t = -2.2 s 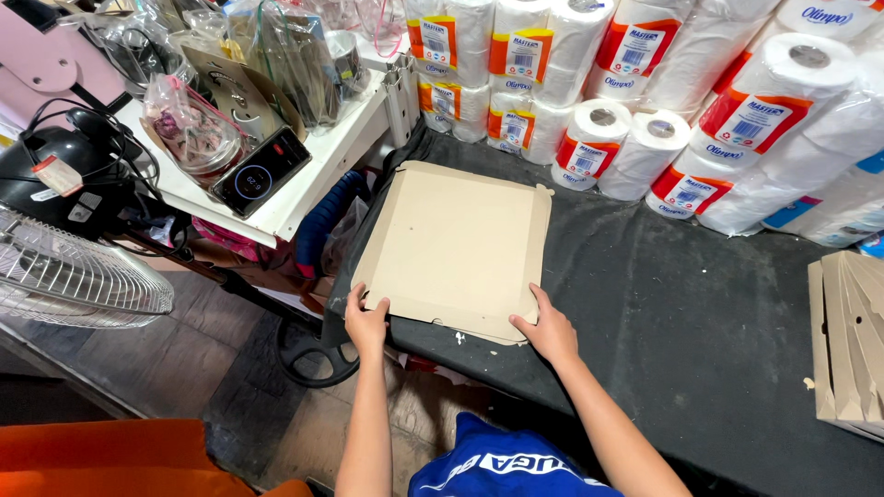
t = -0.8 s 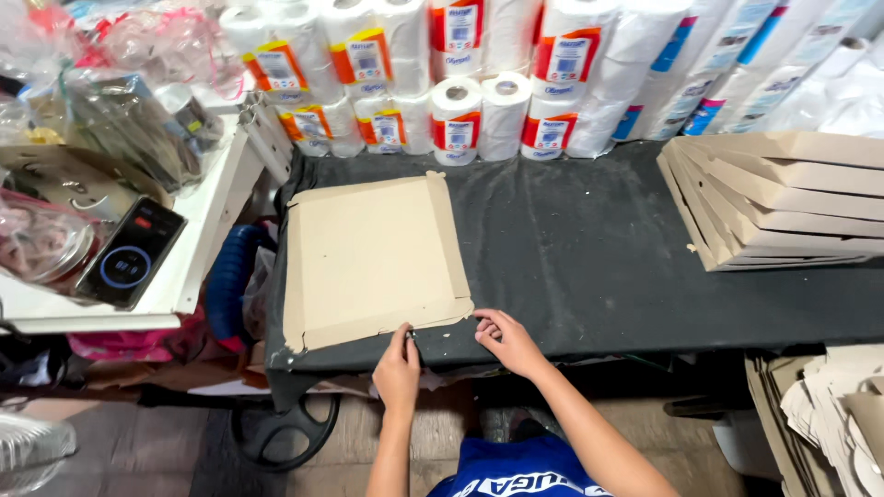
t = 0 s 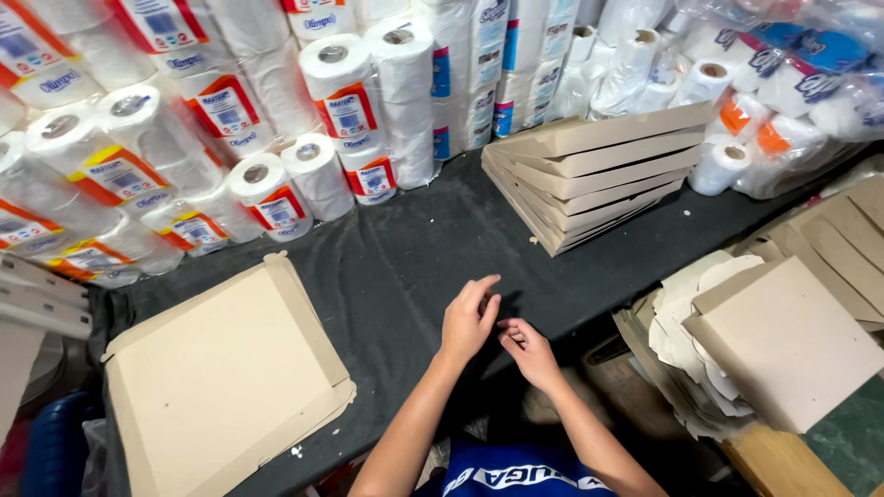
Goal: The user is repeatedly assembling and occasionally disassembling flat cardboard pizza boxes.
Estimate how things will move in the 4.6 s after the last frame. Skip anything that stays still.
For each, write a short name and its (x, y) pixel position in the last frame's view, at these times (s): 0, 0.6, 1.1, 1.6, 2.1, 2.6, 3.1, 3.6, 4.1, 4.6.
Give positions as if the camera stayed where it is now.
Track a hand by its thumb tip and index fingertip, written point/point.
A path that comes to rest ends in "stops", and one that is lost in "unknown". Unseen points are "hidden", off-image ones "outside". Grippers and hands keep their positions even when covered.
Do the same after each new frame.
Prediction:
brown cardboard pizza box tray: (601, 138) (601, 138) (611, 132) (527, 176) (380, 294) (354, 333) (363, 331) (383, 324) (411, 302) (445, 294)
left hand: (498, 297)/(500, 278) (573, 167)/(548, 116) (562, 165)/(561, 136) (491, 281)/(495, 261) (390, 400)/(409, 381) (414, 437)/(409, 423) (418, 429)/(420, 420) (432, 409)/(420, 395) (403, 397)/(397, 401) (446, 409)/(454, 395)
right hand: (501, 337)/(497, 323) (512, 334)/(506, 320) (511, 333)/(506, 322) (509, 341)/(503, 330) (457, 392)/(447, 382) (424, 421)/(418, 396) (435, 409)/(434, 387) (476, 358)/(469, 361) (509, 318)/(484, 326) (475, 377)/(473, 370)

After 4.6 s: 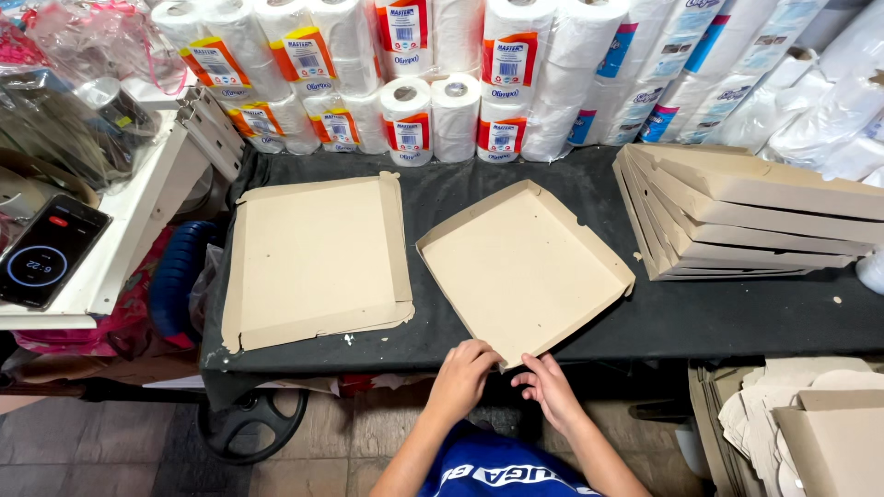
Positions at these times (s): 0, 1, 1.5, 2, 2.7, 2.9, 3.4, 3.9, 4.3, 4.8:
brown cardboard pizza box tray: (524, 273) (517, 279) (488, 284) (514, 292) (516, 290) (519, 296) (496, 301) (462, 288) (495, 283) (506, 278)
left hand: (487, 369)/(499, 360) (469, 326)/(465, 323) (487, 358)/(483, 354) (475, 384)/(471, 386) (464, 377)/(457, 377) (468, 389)/(461, 368) (450, 356)/(444, 357) (487, 364)/(478, 364) (486, 385)/(475, 366) (441, 383)/(456, 379)
right hand: (524, 356)/(523, 350) (561, 370)/(547, 359) (532, 377)/(504, 353) (556, 345)/(541, 344) (541, 353)/(539, 340) (552, 357)/(554, 355) (570, 336)/(543, 326) (531, 383)/(494, 357) (547, 339)/(531, 339) (533, 344)/(537, 338)

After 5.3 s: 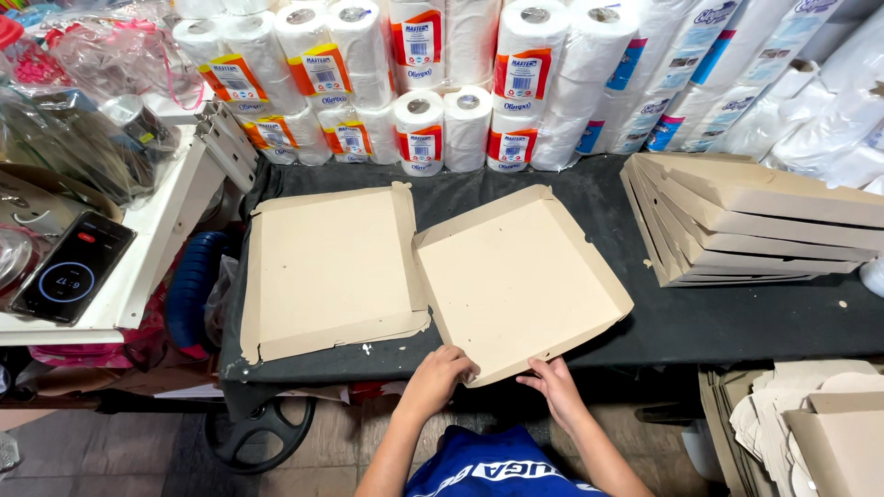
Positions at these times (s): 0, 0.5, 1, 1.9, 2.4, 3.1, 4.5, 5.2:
brown cardboard pizza box tray: (519, 284) (525, 290) (536, 290) (368, 265) (351, 282) (338, 271) (328, 277) (328, 277)
left hand: (461, 375)/(472, 377) (466, 362)/(483, 351) (429, 346)/(438, 342) (300, 354)/(296, 345) (295, 370)/(266, 383) (287, 356)/(266, 345) (437, 356)/(438, 335) (533, 324)/(538, 311)
right hand: (531, 358)/(531, 347) (549, 351)/(547, 358) (508, 354)/(503, 331) (464, 326)/(465, 312) (431, 324)/(445, 305) (411, 319)/(409, 296) (470, 362)/(466, 344) (576, 321)/(572, 308)

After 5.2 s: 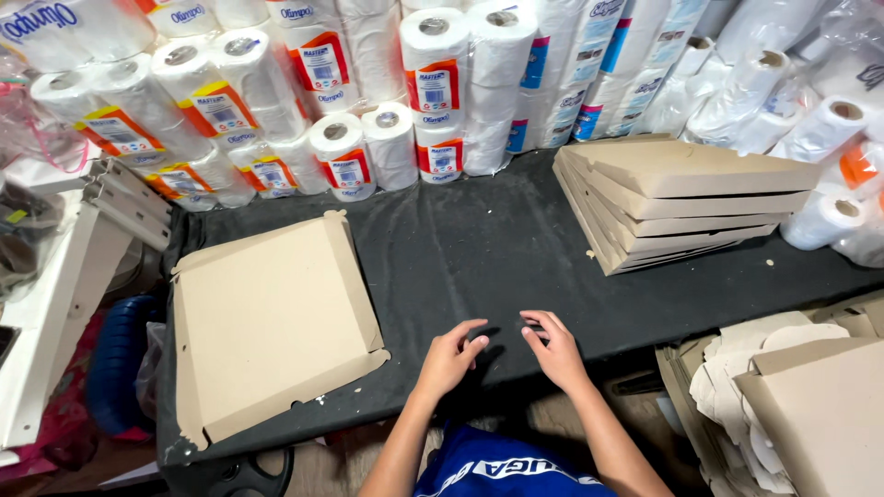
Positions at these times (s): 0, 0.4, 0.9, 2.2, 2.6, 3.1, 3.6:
brown cardboard pizza box tray: (691, 168) (691, 168) (689, 169) (429, 275) (418, 284) stops
left hand: (483, 340)/(487, 325) (541, 312)/(545, 296) (563, 306)/(566, 288) (426, 379)/(425, 363) (433, 405)/(441, 404) (467, 368)/(468, 366) (476, 365)/(476, 367)
right hand: (526, 328)/(521, 315) (623, 255)/(625, 243) (644, 201)/(664, 176) (522, 319)/(525, 324) (497, 336)/(504, 312) (499, 350)/(504, 330) (490, 353)/(498, 330)

